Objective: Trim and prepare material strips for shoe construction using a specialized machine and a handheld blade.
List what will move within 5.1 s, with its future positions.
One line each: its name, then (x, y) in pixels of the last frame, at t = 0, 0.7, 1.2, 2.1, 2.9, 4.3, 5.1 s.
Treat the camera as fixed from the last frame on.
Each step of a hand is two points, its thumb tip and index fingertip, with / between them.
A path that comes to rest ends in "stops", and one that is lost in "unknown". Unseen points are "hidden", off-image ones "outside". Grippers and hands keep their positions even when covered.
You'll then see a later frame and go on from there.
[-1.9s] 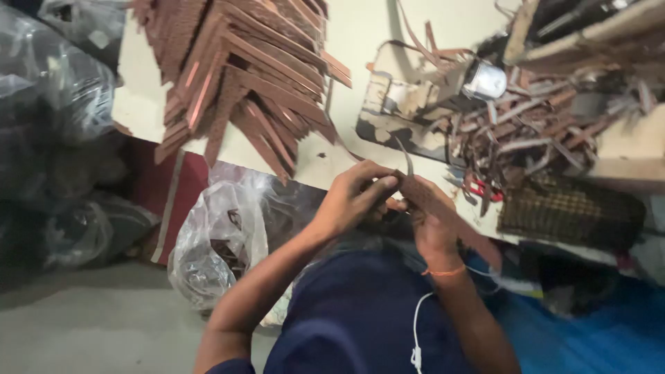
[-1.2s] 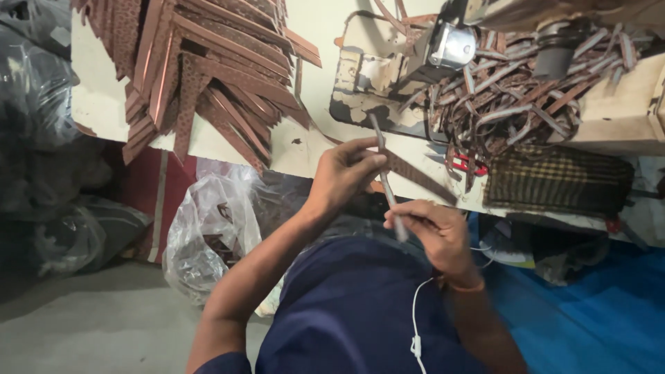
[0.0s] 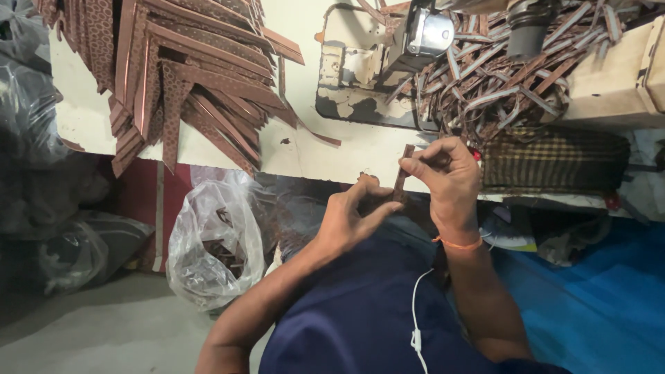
red thread snips: (476, 155) (476, 155) (476, 155) (476, 155) hidden hidden (368, 114)
brown V-shaped strap: (393, 197) (398, 152) (413, 50) (415, 12) (399, 17) stops
brown V-shaped strap: (384, 19) (384, 19) (384, 19) (384, 19) (384, 19) (353, 41) outside
thin brown strip: (402, 173) (414, 127) (376, 89) (398, 53) (402, 70) hidden hidden
left hand: (395, 208)/(386, 192) (396, 158)/(390, 139) (405, 45)/(389, 26) (396, 24)/outside (384, 67)/(378, 29) (333, 62)/(332, 54) outside
right hand: (408, 163)/(426, 155) (397, 167)/(410, 135) (407, 65)/(414, 13) (419, 33)/(425, 1) (435, 144)/(446, 136) (456, 122)/(463, 114) (358, 118)/(367, 102)

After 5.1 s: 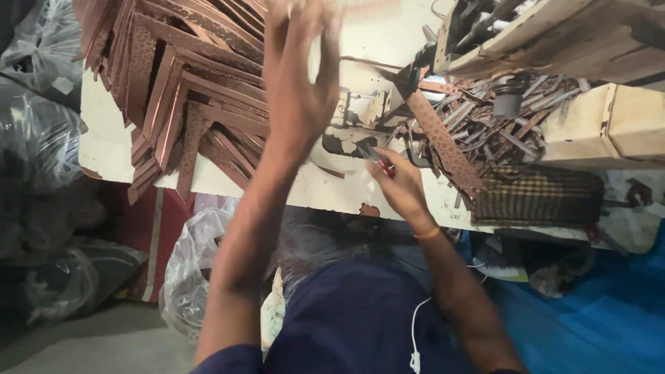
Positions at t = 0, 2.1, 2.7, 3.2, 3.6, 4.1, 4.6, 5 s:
red thread snips: (378, 161) (382, 163) (376, 162) (372, 162) (391, 197) (401, 193) (400, 187) (393, 193)
brown V-shaped strap: (412, 91) (376, 23) (384, 88) stops
thin brown strip: hidden (376, 50) (385, 103) stops
left hand: (333, 25)/(328, 12) (372, 30)/(378, 51) (410, 171)/(415, 138) (357, 186)/(353, 182) (357, 187)/(350, 186) (359, 188)/(350, 186) (357, 187)/(352, 184) (344, 197)/(363, 179)
right hand: (369, 165)/(377, 150) outside (471, 140)/(473, 136) (375, 173)/(377, 160) (388, 199)/(394, 193) (388, 201)/(393, 201) (391, 192)/(397, 193) (393, 198)/(398, 197)

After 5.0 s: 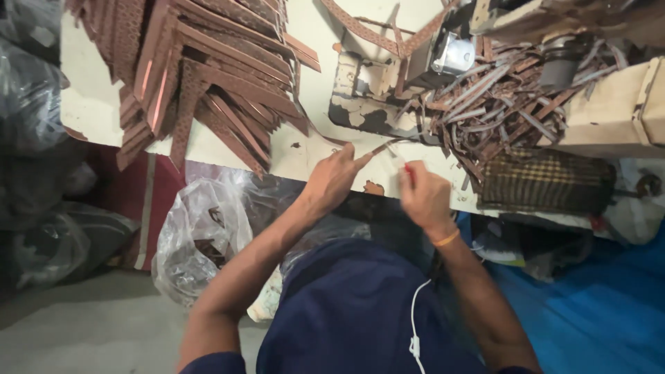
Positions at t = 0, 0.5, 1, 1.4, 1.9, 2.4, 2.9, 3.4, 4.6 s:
red thread snips: (402, 166) (398, 170) (406, 165) (445, 151) stops
brown V-shaped strap: hidden hidden hidden hidden outside (335, 123) (395, 160) (402, 162) (407, 191)
thin brown strip: (376, 152) (376, 149) (375, 154) (365, 146) (375, 138) (401, 145) (387, 132) (400, 151) (415, 170)
left hand: (349, 168)/(370, 150) (348, 170)/(370, 151) (347, 171)/(367, 156) (350, 168)/(349, 162) outside (325, 137)/(332, 123) (385, 155)/(387, 147) (391, 158)/(397, 149) (407, 199)/(400, 187)
right hand: (402, 171)/(408, 171) (406, 168)/(411, 170) (417, 163)/(425, 165) (390, 162)/(387, 148) (393, 157)/(391, 139) (399, 160)/(391, 153) (392, 186)/(391, 169) (408, 203)/(405, 190) (416, 169)/(436, 161)

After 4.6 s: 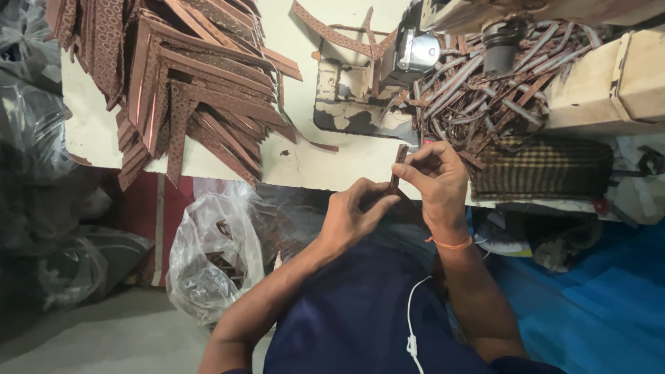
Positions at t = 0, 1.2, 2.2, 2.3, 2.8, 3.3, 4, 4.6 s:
red thread snips: (428, 143) (428, 143) (428, 143) (428, 143) (428, 143) (408, 151) (359, 94) (368, 129)
brown V-shaped strap: (374, 52) (374, 52) (374, 52) (374, 52) (374, 52) (369, 71) (343, 98) (344, 13)
brown V-shaped strap: (393, 191) (407, 69) (406, 38) (409, 38) (404, 42) (390, 57) stops
thin brown strip: (398, 169) (373, 103) (387, 87) (390, 85) (395, 88) hidden hidden hidden
left hand: (392, 199)/(384, 187) (396, 61)/(386, 44) (386, 54)/(386, 16) (386, 54)/(387, 17) (375, 57)/(379, 28) (358, 77)/(334, 48) (333, 108)/(332, 95) (352, 7)/outside
right hand: (398, 168)/(417, 159) (395, 83)/(404, 43) (404, 51)/(413, 29) (404, 45)/(412, 29) (443, 119)/(451, 109) (404, 155)/(415, 141) (373, 97)/(363, 111) (375, 137)/(382, 117)

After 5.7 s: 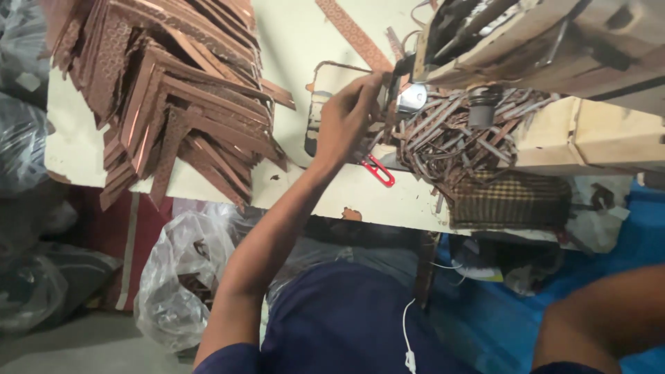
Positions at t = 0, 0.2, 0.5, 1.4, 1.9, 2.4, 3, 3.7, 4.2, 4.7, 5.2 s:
red thread snips: (376, 169) (376, 169) (376, 169) (373, 171) (379, 216) (391, 213) (402, 210) (440, 205) stops
brown V-shaped strap: (380, 66) (391, 59) (361, 45) (373, 94) stops
brown V-shaped strap: hidden hidden hidden hidden hidden hidden hidden hidden (159, 68) (374, 192) (393, 205)
thin brown strip: (389, 104) (392, 107) (356, 71) (370, 104) stops
thin brown strip: hidden hidden hidden (370, 200) (364, 198) (377, 193) (376, 193) (362, 186) (380, 174) (396, 189) (395, 184)
left hand: (376, 83)/(386, 78) (391, 60)/(395, 81) (354, 37)/(362, 61) (346, 217)/(358, 195) (347, 220)/(360, 197) (351, 218)/(359, 196) (349, 218)/(359, 195) (295, 168)/(302, 154) (167, 87)/(151, 82) (373, 222)/(384, 198) (383, 210)/(394, 206)
right hand: (551, 174)/(556, 162) (557, 180)/(566, 169) (548, 178)/(563, 168) (379, 182)/(380, 172) (386, 217)/(392, 214) (389, 216)/(395, 216) (396, 214)/(402, 216) (371, 201)/(369, 193) (382, 196)/(381, 189) (397, 199)/(390, 200) (400, 198)/(394, 193)

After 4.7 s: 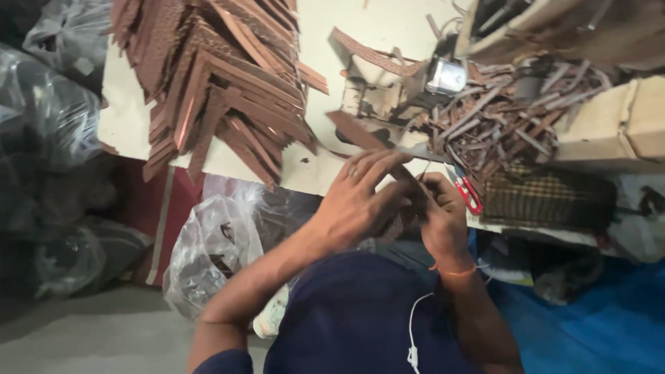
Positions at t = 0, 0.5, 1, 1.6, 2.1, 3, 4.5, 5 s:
brown V-shaped strap: (400, 175) (419, 192) (417, 188) (413, 184) (420, 203) (416, 212) (444, 70) (453, 71)
thin brown strip: (424, 175) (423, 172) (414, 162) (409, 187) (421, 185) (422, 184) (419, 121) (433, 114)
left hand: (398, 202)/(410, 177) (409, 193)/(420, 191) (407, 187)/(412, 179) (402, 180)/(407, 171) (413, 217)/(414, 201) (412, 216)/(409, 207) (425, 81)/(423, 48) (421, 94)/(419, 60)
right hand: (424, 185)/(416, 186) (428, 187)/(421, 182) (414, 200)/(406, 189) (422, 217)/(421, 207) (423, 198)/(421, 188) (424, 183)/(443, 172) (444, 88)/(457, 62) (458, 106)/(476, 80)

